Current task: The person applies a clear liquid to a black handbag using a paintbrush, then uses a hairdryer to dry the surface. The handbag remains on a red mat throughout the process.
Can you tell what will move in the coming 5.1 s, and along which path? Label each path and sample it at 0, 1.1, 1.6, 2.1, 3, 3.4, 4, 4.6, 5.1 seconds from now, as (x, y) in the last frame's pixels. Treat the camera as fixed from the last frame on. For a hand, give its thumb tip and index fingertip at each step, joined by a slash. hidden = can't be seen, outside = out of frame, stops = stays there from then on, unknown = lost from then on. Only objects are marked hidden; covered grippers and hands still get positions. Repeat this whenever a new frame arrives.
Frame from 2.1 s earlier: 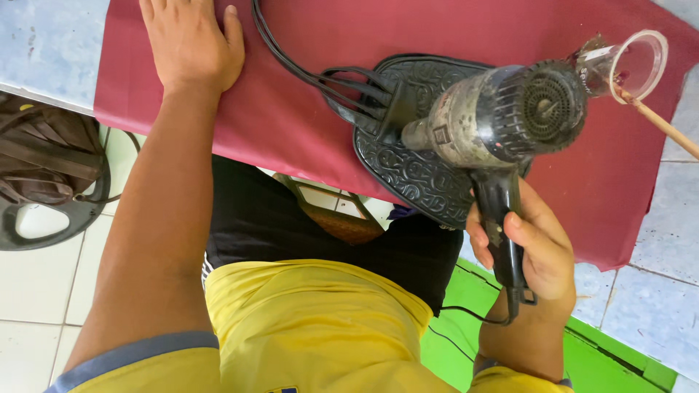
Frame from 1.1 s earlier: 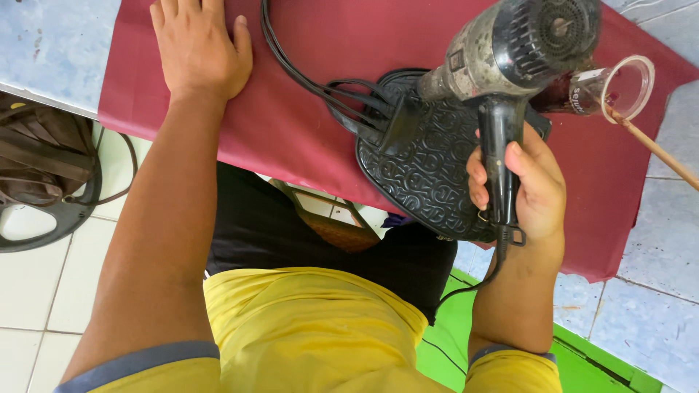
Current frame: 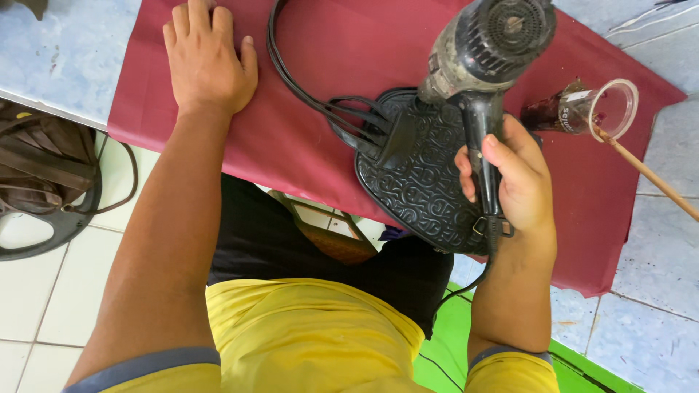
black and silver hairdryer: (483, 55) (509, 96) (496, 131) (527, 174) (546, 202) (528, 206) (502, 183) (497, 150) (487, 160)
left hand: (248, 42)/(227, 35) (248, 42)/(227, 34) (245, 43)/(224, 34) (245, 43)/(229, 29) (247, 43)/(230, 24) (255, 45)/(244, 24) (297, 52)/(271, 20) stops
right hand: (484, 139)/(478, 138) (516, 183)/(490, 168) (505, 220)/(480, 200) (529, 264)/(504, 242) (518, 296)/(521, 270) (503, 292)/(500, 257) (493, 270)/(488, 244) (489, 243)/(481, 207) (484, 252)/(471, 214)

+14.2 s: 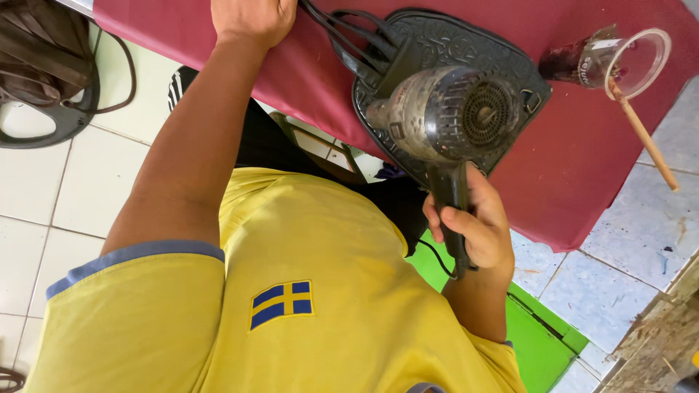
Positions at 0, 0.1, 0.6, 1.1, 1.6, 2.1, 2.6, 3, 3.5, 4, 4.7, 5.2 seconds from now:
black and silver hairdryer: (442, 118) (442, 106) (492, 51) outside outside (527, 29) (484, 83) (480, 96) (470, 104) (455, 126) (537, 7) outside
right hand: (442, 214)/(429, 175) (442, 207)/(428, 168) (466, 154)/(459, 123) (477, 105)/(473, 87) (478, 92)/(481, 87) (496, 133)/(491, 120) (469, 179)/(466, 159) (466, 189)/(464, 168) (464, 198)/(453, 168) (458, 210)/(447, 177) (499, 114)/(497, 100) (476, 84)/(471, 69)

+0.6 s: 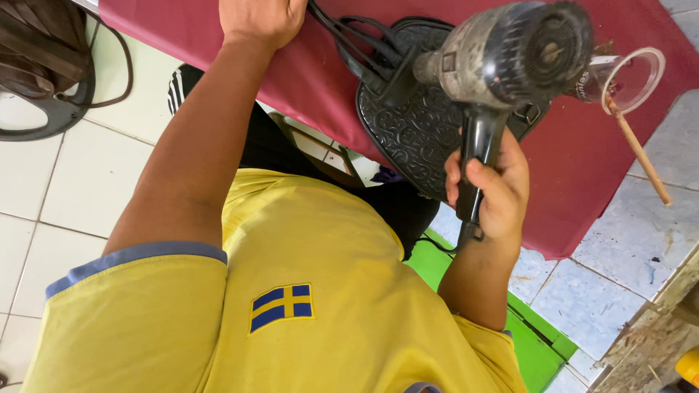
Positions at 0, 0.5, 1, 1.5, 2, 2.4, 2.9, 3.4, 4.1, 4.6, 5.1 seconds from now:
black and silver hairdryer: (497, 63) (518, 11) outside (532, 43) (488, 94) (484, 106) (474, 114) (459, 135) (542, 23) outside (514, 7)
right hand: (469, 163)/(462, 132) (481, 115)/(477, 97) (482, 102)/(485, 97) (499, 144)/(494, 130) (471, 187)/(468, 168) (468, 197)/(465, 176) (466, 206)/(455, 176) (460, 218)/(449, 184) (502, 125)/(499, 111) (480, 94)/(475, 80) (479, 114)/(480, 96)

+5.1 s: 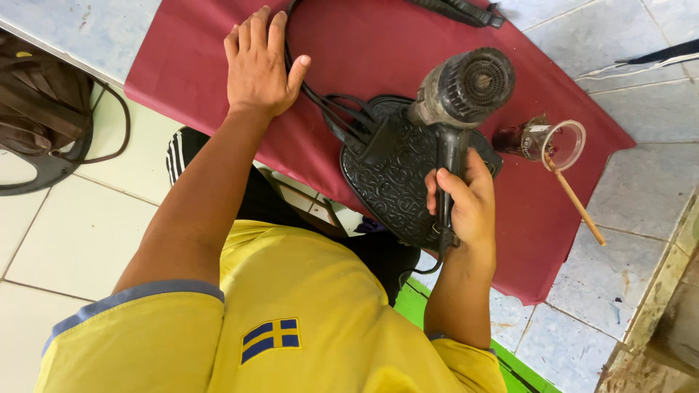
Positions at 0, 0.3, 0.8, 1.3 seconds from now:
black and silver hairdryer: (460, 94) (448, 137) (435, 209) (513, 302)
right hand: (442, 172)/(442, 157) (439, 215)/(431, 196) (438, 281)/(429, 255) (473, 335)/(476, 325)

